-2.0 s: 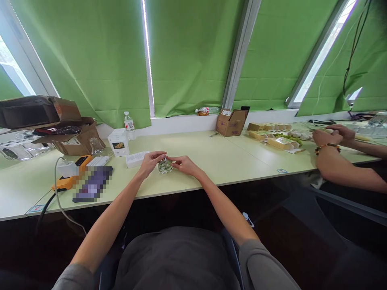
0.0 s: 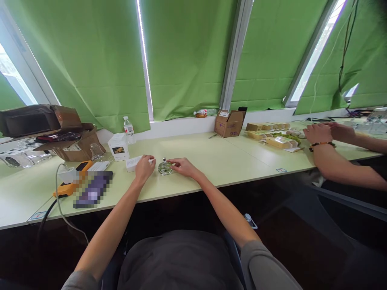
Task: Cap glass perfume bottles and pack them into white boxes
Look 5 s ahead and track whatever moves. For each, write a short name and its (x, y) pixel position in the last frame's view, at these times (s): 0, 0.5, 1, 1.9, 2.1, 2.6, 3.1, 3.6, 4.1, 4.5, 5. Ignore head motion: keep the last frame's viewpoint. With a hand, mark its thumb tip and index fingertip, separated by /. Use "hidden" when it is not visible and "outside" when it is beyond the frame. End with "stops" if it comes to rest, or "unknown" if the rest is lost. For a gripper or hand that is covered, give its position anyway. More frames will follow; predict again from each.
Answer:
silver perfume cap: hidden (153, 162) (156, 158) (160, 155) (161, 155) (164, 157) stops
left hand: (155, 160)/(155, 160) (156, 165)/(157, 163) (158, 158)/(157, 157) (159, 156)/(158, 153) (160, 157)/(159, 153) (163, 159)/(162, 154) (165, 161)/(164, 155) (165, 161)/(165, 156) stops

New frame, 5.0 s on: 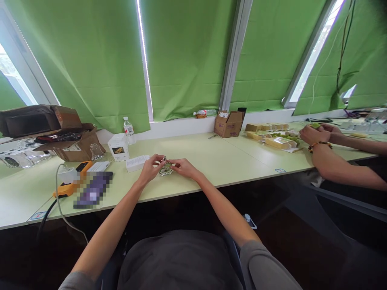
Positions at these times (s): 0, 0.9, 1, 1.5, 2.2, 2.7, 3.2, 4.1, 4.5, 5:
round glass perfume bottle: (166, 169) (165, 168) (166, 168) (166, 168) (167, 165) (170, 163) stops
white perfume box with printed text: (136, 163) (136, 163) (136, 163) (143, 161) (145, 165) (145, 161) (146, 160) (154, 172) (154, 171) (152, 168)
left hand: (166, 163)/(166, 159) (166, 163)/(165, 158) (161, 160)/(161, 153) (142, 161)/(138, 157) (146, 164)/(140, 161) (148, 163)/(140, 158) (147, 157)/(144, 156) (154, 174)/(153, 159) (154, 171)/(147, 164) (153, 171)/(151, 167)
right hand: (171, 167)/(166, 162) (170, 169)/(167, 163) (170, 168)/(167, 162) (169, 169)/(166, 163) (171, 167)/(169, 161) (173, 162)/(174, 155) (173, 160)/(173, 154) (166, 166)/(164, 161) (166, 168)/(165, 171) (160, 176)/(164, 178)

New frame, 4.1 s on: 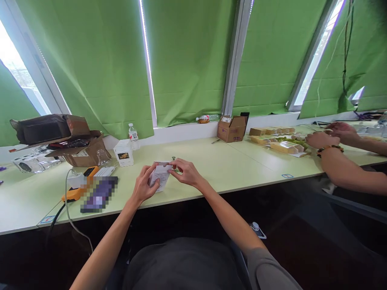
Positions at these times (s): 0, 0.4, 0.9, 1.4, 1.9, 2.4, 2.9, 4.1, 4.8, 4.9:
left hand: (158, 180)/(157, 165) (158, 176)/(152, 169) (157, 176)/(155, 173) (153, 173)/(155, 167) (153, 171)/(157, 166) (156, 174)/(156, 163) (154, 177)/(154, 168) (154, 178)/(147, 160) (160, 183)/(160, 174) (160, 183)/(160, 174)
right hand: (170, 171)/(168, 166) (171, 174)/(169, 176) (164, 181)/(168, 184) (168, 174)/(164, 174) (168, 175)/(166, 169) (167, 175)/(166, 166) (167, 175)/(166, 166) (176, 169)/(176, 161) (177, 169)/(180, 165) (177, 170)/(180, 166)

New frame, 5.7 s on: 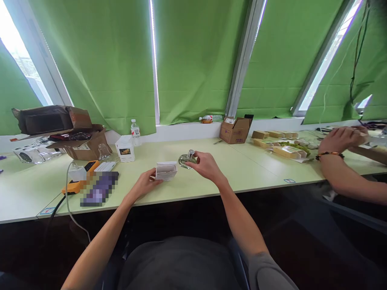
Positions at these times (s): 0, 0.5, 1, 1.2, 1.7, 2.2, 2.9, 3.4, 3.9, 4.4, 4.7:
round glass perfume bottle: (187, 160) (177, 166) (171, 170) (171, 171) (169, 173) (169, 175) (167, 176) (166, 177) stops
silver perfume cap: (190, 153) (186, 161) (178, 166) (179, 166) (176, 170) (175, 173) (173, 176) (173, 178) (172, 180) stops
left hand: (162, 180)/(164, 174) (164, 181)/(165, 174) (167, 181)/(167, 175) (167, 179)/(168, 172) (169, 180)/(168, 176) (169, 181)/(168, 176) stops
right hand: (186, 162)/(191, 161) (178, 172)/(178, 163) (174, 176)/(172, 168) (174, 176)/(173, 169) (174, 178)/(170, 169) (174, 179)/(170, 173) (173, 180)/(169, 176) (174, 180)/(170, 179) (175, 180)/(171, 182) stops

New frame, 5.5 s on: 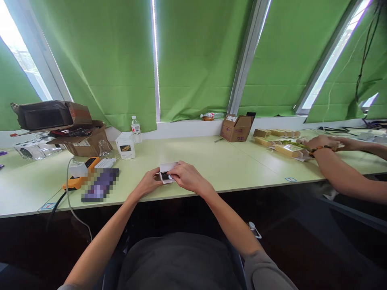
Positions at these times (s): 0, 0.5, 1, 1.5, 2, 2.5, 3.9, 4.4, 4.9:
left hand: (170, 180)/(170, 172) (170, 181)/(170, 173) (169, 181)/(169, 173) (169, 181)/(169, 173) (167, 178)/(170, 170) (163, 173)/(164, 164) (159, 165)/(159, 168) (159, 164)/(159, 166) (160, 165)/(159, 164)
right hand: (173, 176)/(169, 177) (173, 175)/(172, 173) (174, 175)/(172, 175) (174, 175)/(172, 175) (178, 167)/(176, 169) (175, 171)/(173, 167) (173, 165)/(175, 168) (173, 165)/(171, 163) (173, 165)/(172, 160)

